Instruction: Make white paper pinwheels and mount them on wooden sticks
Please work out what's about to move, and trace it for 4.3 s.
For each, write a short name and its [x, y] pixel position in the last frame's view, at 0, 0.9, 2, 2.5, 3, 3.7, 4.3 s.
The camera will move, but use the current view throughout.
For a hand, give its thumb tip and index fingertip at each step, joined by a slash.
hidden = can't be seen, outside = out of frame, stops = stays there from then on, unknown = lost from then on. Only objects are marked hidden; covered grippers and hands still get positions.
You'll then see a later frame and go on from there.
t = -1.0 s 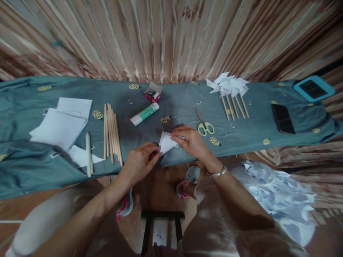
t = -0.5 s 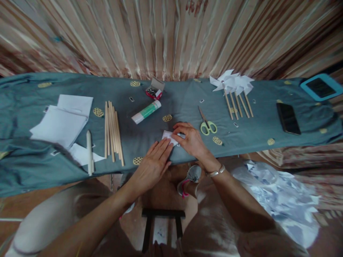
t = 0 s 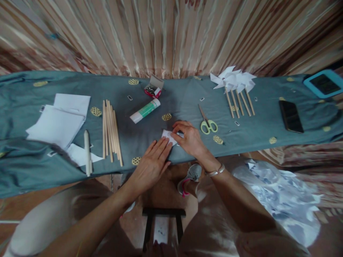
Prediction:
left hand: [168, 161]/[172, 144] [170, 163]/[172, 145] [153, 172]/[159, 156] [160, 164]/[164, 148] [165, 161]/[166, 148] [165, 142]/[151, 119] [161, 141]/[163, 130]
right hand: [173, 134]/[172, 135] [172, 133]/[172, 135] [185, 132]/[183, 128] [190, 132]/[184, 128] [190, 127]/[183, 122] [180, 138]/[174, 138] [177, 149]/[172, 147]

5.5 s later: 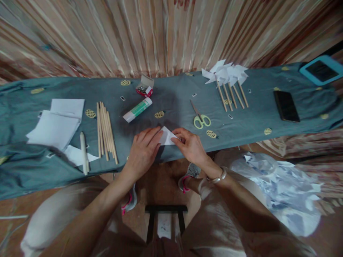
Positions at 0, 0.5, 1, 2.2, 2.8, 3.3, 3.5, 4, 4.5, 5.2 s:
creased white paper square: [167, 136] [165, 135] [164, 134] [167, 136] [165, 138] [155, 131] [153, 121] [148, 119] [152, 117] [153, 113]
green-handled scissors: [199, 117] [199, 117] [199, 117] [199, 117] [199, 117] [199, 117] [199, 117] [197, 113] [198, 116] [186, 116]
left hand: [160, 144]/[164, 133] [167, 158]/[170, 141] [168, 159]/[172, 140] [165, 160]/[167, 143] [149, 164]/[149, 148] [142, 137]/[141, 127] [138, 126]/[141, 123] [144, 121]/[142, 119] [151, 118]/[146, 116] [153, 114]/[146, 109]
right hand: [172, 139]/[171, 135] [171, 138]/[170, 135] [171, 137]/[170, 134] [176, 139]/[175, 129] [189, 139]/[180, 133] [170, 139]/[167, 138] [170, 130]/[166, 130] [199, 116]/[191, 107] [200, 122]/[201, 119] [186, 118]/[184, 119]

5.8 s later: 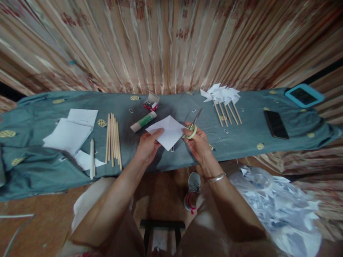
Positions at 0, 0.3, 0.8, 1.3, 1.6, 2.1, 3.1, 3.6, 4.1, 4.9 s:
creased white paper square: [167, 132] [157, 121] [147, 116] [149, 117] [149, 117] [150, 118] [152, 120] stops
green-handled scissors: [192, 126] [184, 133] [164, 151] stops
left hand: [166, 129]/[164, 129] [156, 121]/[152, 121] [143, 120]/[144, 118] [146, 121]/[145, 119] [145, 120]/[144, 119] [146, 121]/[145, 121] [149, 122]/[148, 122] stops
right hand: [183, 130]/[186, 124] [179, 134]/[175, 132] [156, 162]/[155, 156] [156, 162]/[155, 155] [155, 163]/[155, 155] [154, 162]/[155, 155] [155, 161]/[157, 154] stops

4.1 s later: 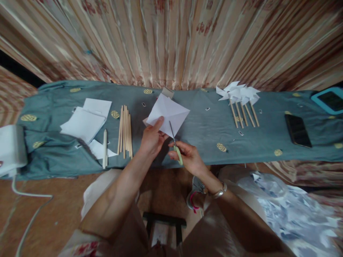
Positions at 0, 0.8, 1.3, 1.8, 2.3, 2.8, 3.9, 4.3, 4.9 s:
creased white paper square: [167, 116] [167, 116] [156, 111] [169, 130] [184, 126] [174, 125] [159, 116] [162, 116] [163, 117]
green-handled scissors: [176, 146] [176, 145] [176, 151] [200, 131] [203, 128] [194, 130] [174, 154] [174, 151] [174, 151]
left hand: [163, 118]/[163, 117] [164, 118]/[162, 118] [153, 113]/[151, 112] [166, 128]/[164, 127] [169, 120]/[177, 123] [176, 127]/[172, 125] [162, 118]/[157, 117] [163, 118]/[160, 121] [164, 119]/[160, 122]
right hand: [167, 155]/[168, 149] [166, 155]/[170, 149] [169, 163]/[170, 158] [187, 139]/[191, 131] [190, 132]/[195, 127] [181, 133]/[186, 129] [167, 165]/[168, 160] [168, 160]/[169, 160] [168, 159]/[168, 158]

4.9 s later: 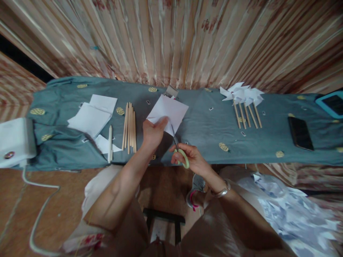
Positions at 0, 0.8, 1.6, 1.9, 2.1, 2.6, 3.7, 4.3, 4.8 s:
creased white paper square: [168, 114] [169, 115] [170, 116] [171, 116] [171, 115] [172, 117] [172, 117] [161, 112] [188, 137]
green-handled scissors: [178, 148] [179, 147] [179, 146] [179, 146] [179, 145] [179, 145] [180, 145] [186, 147] [211, 125]
left hand: [169, 116]/[165, 120] [169, 118]/[166, 119] [171, 122]/[167, 121] [171, 122]/[168, 122] [172, 122]/[168, 122] [172, 123]/[169, 122] [173, 123]/[168, 119] [166, 115]/[160, 113] [188, 140]/[186, 129]
right hand: [172, 155]/[172, 155] [171, 156]/[172, 154] [170, 156]/[173, 152] [170, 154]/[172, 151] [170, 154]/[173, 151] [170, 154]/[173, 150] [170, 153]/[173, 150] [177, 155]/[179, 151] [198, 130]/[203, 126]

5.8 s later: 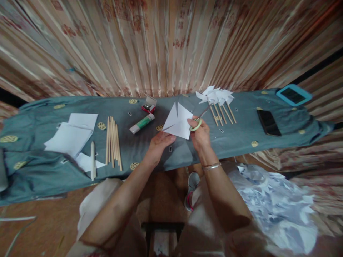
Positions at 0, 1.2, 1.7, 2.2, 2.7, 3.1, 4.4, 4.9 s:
creased white paper square: [178, 121] [153, 121] [154, 122] [154, 122] [153, 122] [156, 124] hidden hidden
green-handled scissors: [199, 120] [172, 151] [171, 151] [170, 151] stops
left hand: [176, 136]/[174, 132] [152, 122]/[154, 120] [153, 123]/[155, 121] [152, 124]/[154, 123] stops
right hand: [187, 120]/[193, 118] [168, 158]/[166, 158] [166, 157]/[167, 159] [164, 160]/[166, 159] [164, 161]/[166, 158] [163, 160]/[165, 157] stops

